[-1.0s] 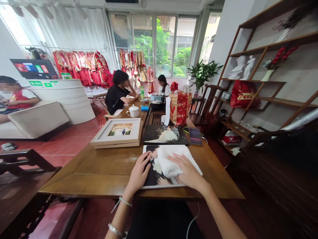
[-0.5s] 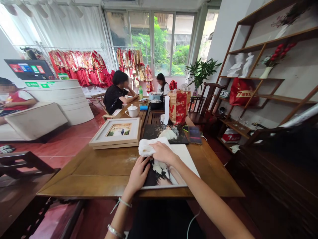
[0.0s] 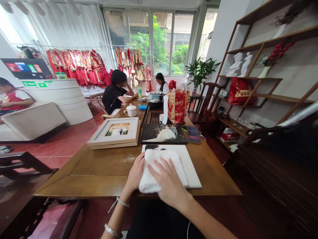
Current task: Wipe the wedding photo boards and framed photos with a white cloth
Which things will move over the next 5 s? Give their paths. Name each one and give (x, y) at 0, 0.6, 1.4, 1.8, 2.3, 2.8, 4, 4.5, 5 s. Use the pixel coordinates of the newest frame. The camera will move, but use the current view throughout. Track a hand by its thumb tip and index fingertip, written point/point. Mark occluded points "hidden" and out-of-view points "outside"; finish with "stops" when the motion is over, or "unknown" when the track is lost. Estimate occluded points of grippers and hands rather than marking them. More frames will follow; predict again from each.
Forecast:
white cloth: (162, 171) (186, 157) (189, 162) (180, 151) (183, 177) (180, 150) (181, 162) (181, 154) (185, 172)
right hand: (160, 186)/(149, 166) (185, 168)/(174, 152) (194, 178)/(175, 158) (180, 164)/(168, 147) (188, 196)/(167, 172) (180, 162)/(169, 147) (183, 179)/(167, 159) (181, 166)/(170, 151) (189, 191)/(169, 167)

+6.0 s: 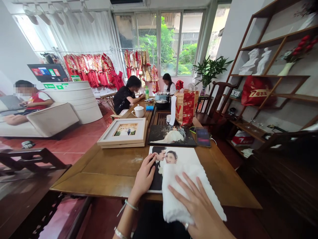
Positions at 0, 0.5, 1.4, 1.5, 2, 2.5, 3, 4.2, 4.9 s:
white cloth: (189, 191) (179, 164) (170, 148) (164, 147) (191, 153) (198, 191) (189, 149) (192, 173) (188, 154)
right hand: (193, 223)/(169, 189) (172, 178)/(164, 159) (167, 159)/(160, 148) (158, 156)/(153, 148) (186, 164)/(178, 150) (198, 215)/(179, 188) (191, 160)/(181, 146) (192, 191)/(175, 166) (184, 164)/(176, 148)

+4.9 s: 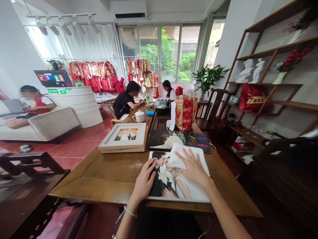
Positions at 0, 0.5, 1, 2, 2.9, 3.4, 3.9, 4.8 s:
white cloth: (188, 159) (191, 188) (184, 159) (171, 199) (162, 154) (193, 166) (196, 179) (199, 194)
right hand: (184, 169)/(176, 153) (194, 213)/(173, 182) (170, 166)/(172, 154) (156, 227)/(152, 187) (158, 162)/(150, 154) (196, 182)/(177, 162) (199, 195)/(178, 171) (208, 223)/(179, 188)

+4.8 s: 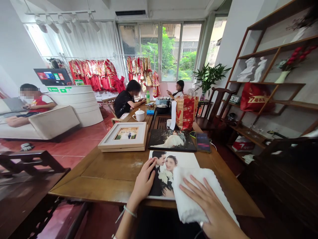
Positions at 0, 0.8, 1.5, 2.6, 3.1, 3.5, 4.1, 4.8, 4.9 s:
white cloth: (200, 194) (196, 183) (187, 157) (177, 181) (195, 168) (173, 200) (181, 156) (181, 154) (190, 153)
right hand: (209, 223)/(180, 187) (199, 205)/(176, 175) (184, 168)/(173, 152) (174, 203)/(159, 175) (181, 175)/(179, 161) (160, 229)/(151, 188) (177, 165)/(170, 154) (182, 163)/(171, 153) (190, 163)/(180, 151)

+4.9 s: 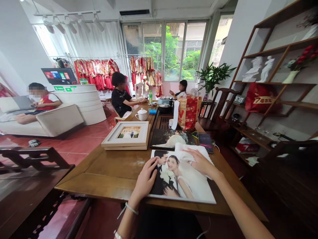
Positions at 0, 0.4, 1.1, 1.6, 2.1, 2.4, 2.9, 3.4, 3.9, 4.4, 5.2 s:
white cloth: (192, 153) (202, 190) (194, 153) (204, 198) (192, 159) (195, 198) (189, 157) (194, 197) (187, 156) (193, 189) (180, 198)
right hand: (192, 163)/(182, 151) (210, 216)/(182, 183) (191, 161)/(184, 148) (209, 230)/(181, 190) (189, 172)/(178, 155) (199, 231)/(172, 189) (188, 170)/(176, 154) (205, 229)/(173, 192) (185, 169)/(174, 152) (202, 212)/(174, 183) (190, 222)/(161, 192)

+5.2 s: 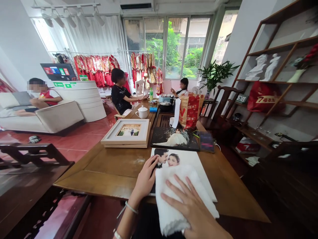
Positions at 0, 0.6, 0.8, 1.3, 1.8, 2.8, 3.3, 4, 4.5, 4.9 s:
white cloth: (182, 198) (178, 152) (176, 154) (177, 194) (181, 158) (187, 150) (198, 188) (196, 159) (201, 182) (192, 156)
right hand: (192, 223)/(162, 192) (176, 163)/(165, 151) (178, 168)/(162, 155) (169, 224)/(155, 190) (171, 162)/(166, 153) (187, 159)/(176, 148) (205, 211)/(181, 187) (197, 173)/(182, 157) (206, 205)/(182, 177) (191, 170)/(177, 153)

